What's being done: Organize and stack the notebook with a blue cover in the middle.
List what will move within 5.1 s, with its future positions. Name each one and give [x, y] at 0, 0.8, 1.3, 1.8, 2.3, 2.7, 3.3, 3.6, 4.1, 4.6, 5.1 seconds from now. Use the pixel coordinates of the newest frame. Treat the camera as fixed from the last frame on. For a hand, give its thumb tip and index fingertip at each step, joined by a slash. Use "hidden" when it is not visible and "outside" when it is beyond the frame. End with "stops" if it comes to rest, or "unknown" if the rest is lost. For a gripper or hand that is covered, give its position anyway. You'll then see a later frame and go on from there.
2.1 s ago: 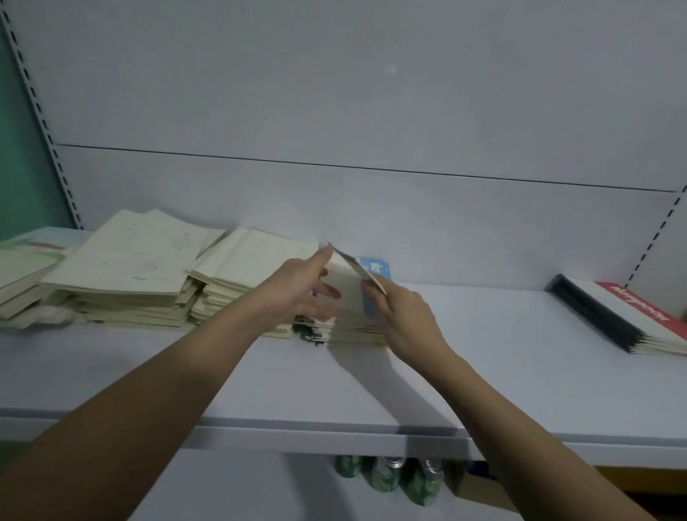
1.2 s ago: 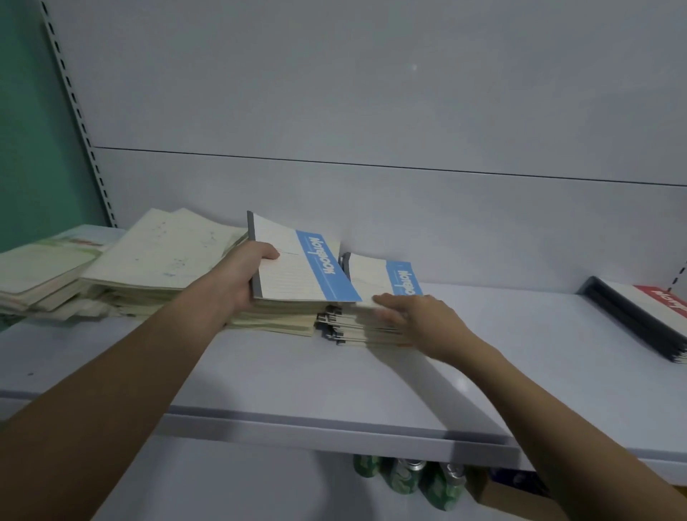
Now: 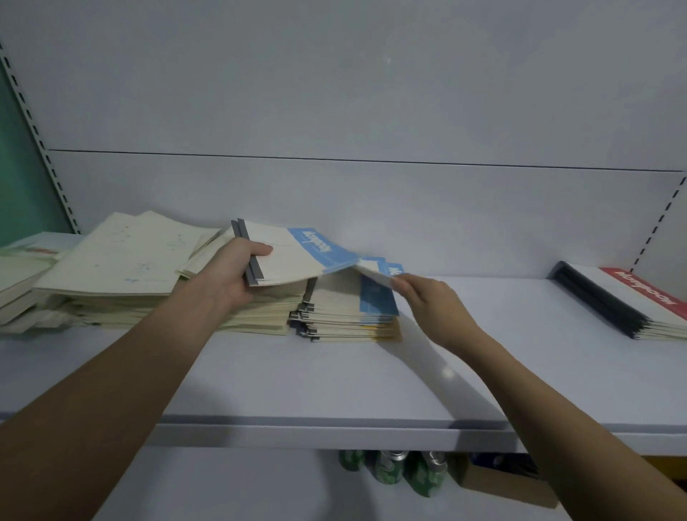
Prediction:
blue and white notebook: [370, 270] [481, 286] [528, 307] [519, 307] [518, 305] [542, 307] stops
blue and white notebook: [350, 294] [350, 294] [350, 294] [350, 294] [350, 294] [350, 294] [351, 289] [351, 253] [292, 240] [288, 241] [304, 263]
blue and white notebook: hidden hidden hidden hidden hidden hidden hidden [336, 283] [336, 283] [347, 266] [314, 256]
left hand: [273, 254]/[277, 243] [481, 278]/[464, 270] [523, 311]/[509, 293] [522, 307]/[507, 283] [527, 304]/[513, 282] [386, 266]/[377, 254] [297, 264]/[294, 250] [311, 240]/[312, 257] [270, 243]/[275, 233] [263, 245]/[266, 235] [305, 258]/[309, 258]
right hand: [396, 278]/[388, 295] [528, 297]/[526, 279] [577, 315]/[578, 297] [573, 315]/[563, 301] [572, 304]/[564, 282] [422, 294]/[415, 274] [317, 338]/[332, 294] [353, 260]/[337, 270] [314, 301]/[354, 249] [369, 273]/[379, 303] [316, 283]/[302, 272]

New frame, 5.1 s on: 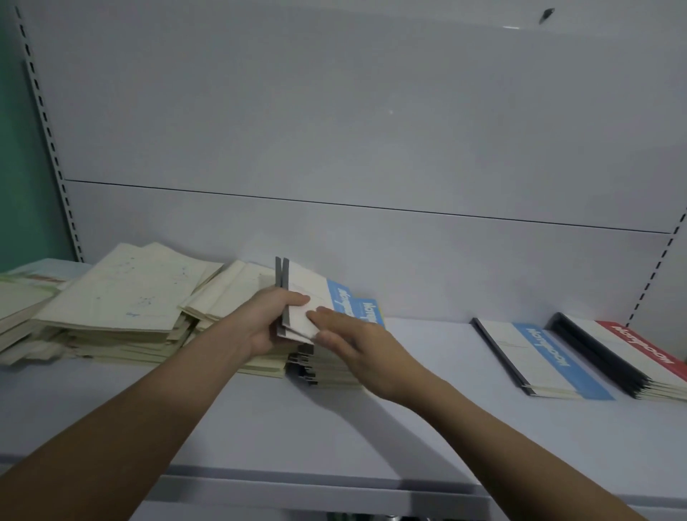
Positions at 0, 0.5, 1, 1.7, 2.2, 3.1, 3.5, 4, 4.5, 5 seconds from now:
blue and white notebook: [306, 304] [280, 294] [321, 305] hidden hidden hidden hidden hidden hidden hidden
blue and white notebook: [320, 302] [293, 293] [332, 305] hidden hidden hidden hidden hidden hidden hidden
blue and white notebook: [363, 316] [347, 336] [390, 292] [524, 349] [564, 352] [545, 353] stops
blue and white notebook: hidden hidden [344, 333] [344, 333] [344, 333] [344, 333] [344, 333] [344, 333] [351, 308] [307, 268]
left hand: [309, 300]/[312, 300] [271, 296]/[271, 282] [314, 303]/[311, 289] [476, 345]/[462, 329] [516, 350]/[492, 341] [514, 349]/[505, 333] [475, 308]/[473, 296] [303, 305]/[305, 295] [310, 279]/[319, 297] [281, 262]/[288, 250]
right hand: [320, 329]/[306, 316] [352, 364]/[353, 342] [422, 298]/[405, 306] [526, 354]/[534, 324] [573, 353]/[571, 333] [565, 356]/[557, 344] [521, 332]/[513, 316] [308, 360]/[330, 334] [348, 315]/[360, 347] [317, 385]/[349, 303]

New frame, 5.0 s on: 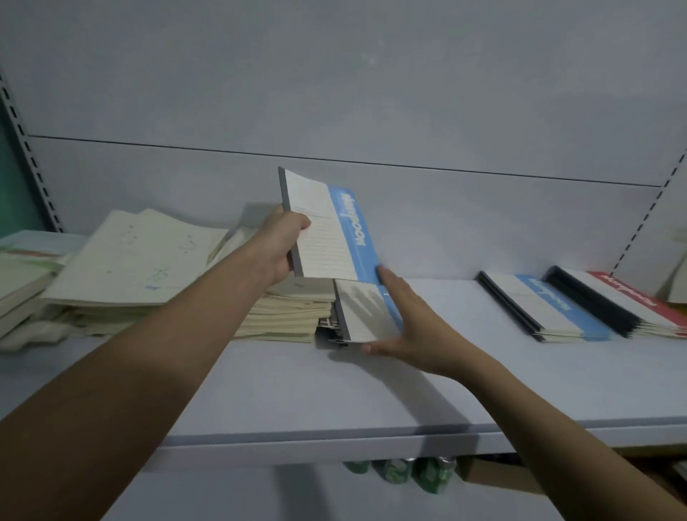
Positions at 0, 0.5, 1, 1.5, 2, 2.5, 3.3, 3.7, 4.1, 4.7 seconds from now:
blue and white notebook: [327, 231] [315, 248] [309, 251] [303, 225] [348, 245] hidden hidden hidden hidden hidden
blue and white notebook: [369, 309] [401, 252] [332, 257] [322, 229] [364, 249] hidden hidden hidden hidden hidden
blue and white notebook: hidden [364, 306] [364, 306] [366, 295] [446, 219] [465, 277] [551, 304] [540, 303] [543, 301] [546, 303]
left hand: [307, 225]/[310, 212] [285, 234]/[288, 222] [293, 245]/[298, 239] [281, 213]/[287, 210] [335, 240]/[349, 228] [442, 272]/[394, 225] [545, 300]/[532, 303] [546, 296]/[522, 286] [531, 288]/[531, 287] [380, 246]/[369, 251]
right hand: [359, 347]/[380, 264] [422, 239]/[421, 269] [371, 257]/[361, 239] [372, 323]/[368, 315] [481, 234]/[467, 248] [493, 283]/[498, 266] [575, 309]/[574, 303] [569, 306]/[565, 299] [572, 302]/[568, 298] [382, 305]/[391, 294]

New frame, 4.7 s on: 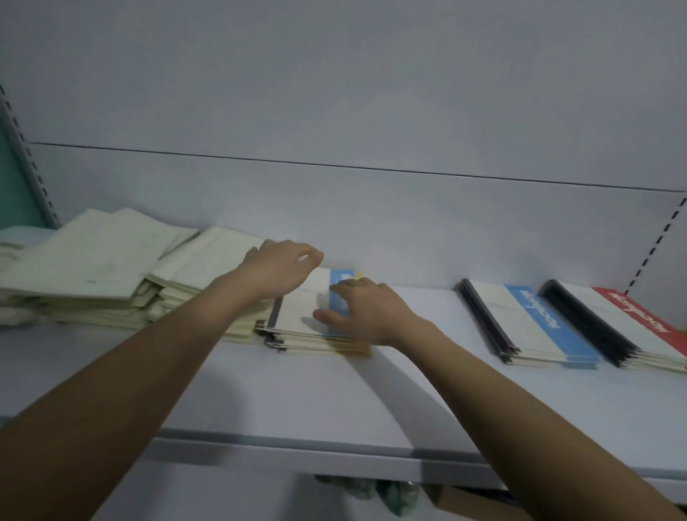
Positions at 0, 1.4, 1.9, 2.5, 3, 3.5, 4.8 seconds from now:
blue and white notebook: [315, 302] [268, 240] [250, 227] [292, 272] [248, 252] [341, 287] hidden
blue and white notebook: hidden [300, 306] [319, 304] [300, 244] [257, 248] [347, 288] hidden
blue and white notebook: hidden hidden hidden [305, 328] [303, 317] [357, 266] [533, 314]
left hand: [320, 250]/[319, 256] [231, 234]/[241, 227] [210, 215]/[218, 206] [267, 230]/[278, 245] [229, 241]/[225, 230] [322, 261]/[324, 261] [492, 309]/[477, 290]
right hand: [315, 311]/[338, 301] [285, 341]/[318, 298] [342, 332]/[347, 329] [343, 282]/[330, 264] [313, 353]/[318, 324] [401, 311]/[383, 280] [547, 324]/[550, 318]

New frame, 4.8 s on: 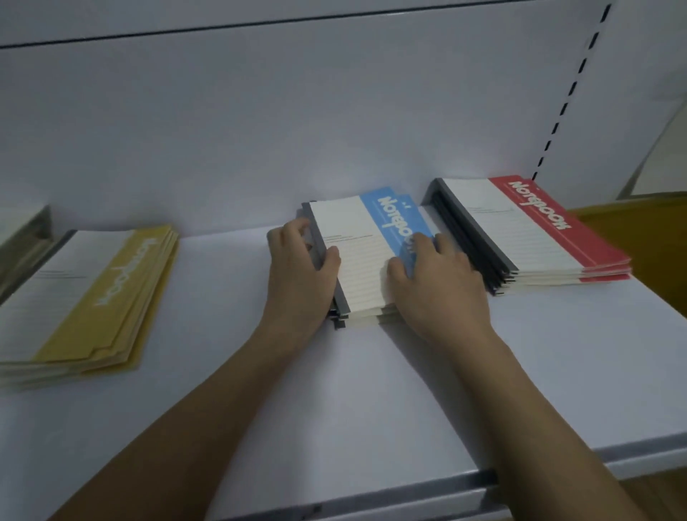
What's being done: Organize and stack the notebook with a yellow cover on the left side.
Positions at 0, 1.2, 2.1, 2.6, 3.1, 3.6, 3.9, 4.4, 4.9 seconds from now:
blue and white notebook: [370, 249] [391, 248] stops
yellow and white notebook: [75, 295] [75, 295] outside outside outside outside outside outside hidden
yellow and white notebook: hidden hidden hidden hidden outside outside outside [11, 255] [75, 272]
left hand: [331, 246]/[313, 221] outside outside outside outside outside outside outside [118, 269]/[125, 242]
right hand: [402, 254]/[415, 241] outside/[27, 292] outside outside/[10, 359] outside/[33, 254] outside outside/[27, 302] [103, 265]/[106, 239] [126, 277]/[166, 265]

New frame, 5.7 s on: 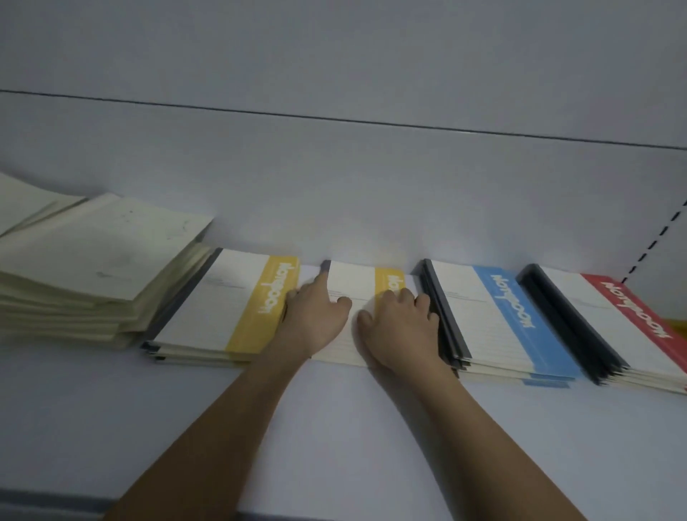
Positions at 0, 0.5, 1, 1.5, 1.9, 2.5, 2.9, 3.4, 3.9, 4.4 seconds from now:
yellow and white notebook: [229, 303] [229, 303] [229, 303] [229, 303] [218, 290] [163, 212] [150, 217] [187, 237] [158, 213] [152, 235]
yellow and white notebook: hidden hidden hidden hidden [174, 327] [174, 327] [183, 309] [117, 212] [119, 217] [122, 242]
yellow and white notebook: hidden hidden hidden hidden hidden hidden hidden [128, 334] [128, 334] [141, 308]
left hand: [342, 296]/[335, 274] [353, 297]/[341, 264] [349, 266]/[348, 234] [166, 261]/[175, 249] [110, 284]/[130, 301] [81, 204]/[99, 184] [68, 203]/[88, 187] [98, 185]/[132, 205] [105, 214]/[118, 195] [113, 236]/[122, 216]
right hand: [365, 307]/[386, 303] [362, 302]/[381, 297] [367, 287]/[370, 261] [173, 365]/[222, 299] [203, 310]/[204, 337] [148, 313]/[219, 230] [150, 344]/[211, 341] [146, 181]/[172, 235] [226, 259]/[237, 270] [194, 313]/[217, 345]

